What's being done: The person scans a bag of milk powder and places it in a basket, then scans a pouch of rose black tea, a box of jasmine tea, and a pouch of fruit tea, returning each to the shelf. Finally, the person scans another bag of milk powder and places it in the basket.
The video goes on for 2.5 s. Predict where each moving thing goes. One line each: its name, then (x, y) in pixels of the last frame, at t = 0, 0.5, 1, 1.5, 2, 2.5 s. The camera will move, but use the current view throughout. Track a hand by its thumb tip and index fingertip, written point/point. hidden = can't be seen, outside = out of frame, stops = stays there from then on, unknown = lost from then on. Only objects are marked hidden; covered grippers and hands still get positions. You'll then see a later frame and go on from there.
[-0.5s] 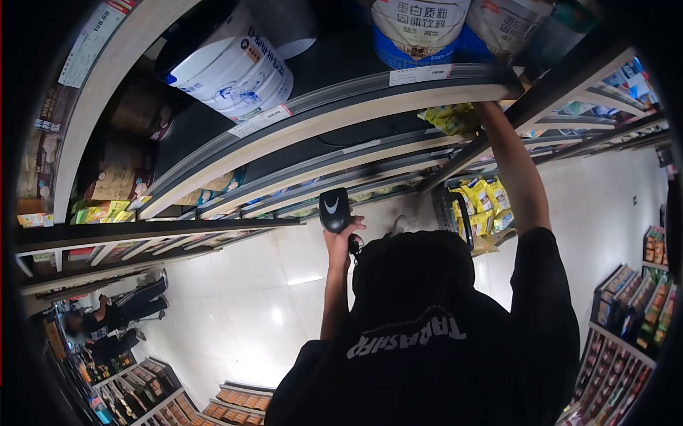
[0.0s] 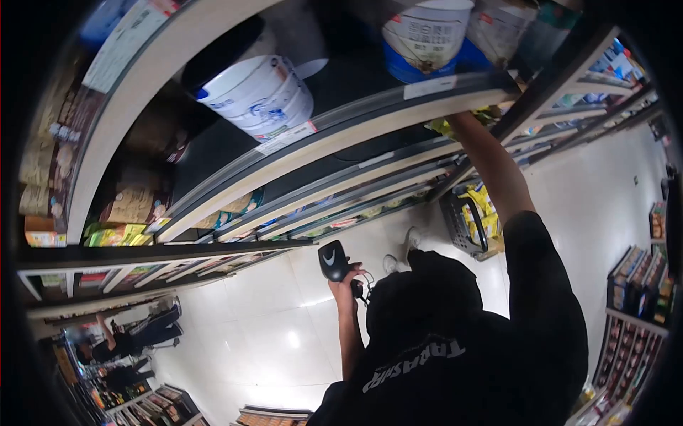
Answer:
black handheld barcode scanner: (333, 261) (362, 239) (436, 238) (453, 268) (463, 274) (450, 257)
yellow milk powder bag: (512, 220) (512, 220) (512, 220) (512, 220) (517, 219) (528, 219)
left hand: (356, 270)/(348, 258) (378, 255)/(374, 250) (442, 255)/(438, 249) (465, 279)/(458, 281) (474, 283)/(464, 279) (460, 269)/(452, 270)
right hand: (419, 104)/(420, 94) (470, 283)/(473, 273) (514, 249)/(513, 244) (506, 219)/(506, 224) (517, 220)/(516, 224) (544, 226)/(540, 225)

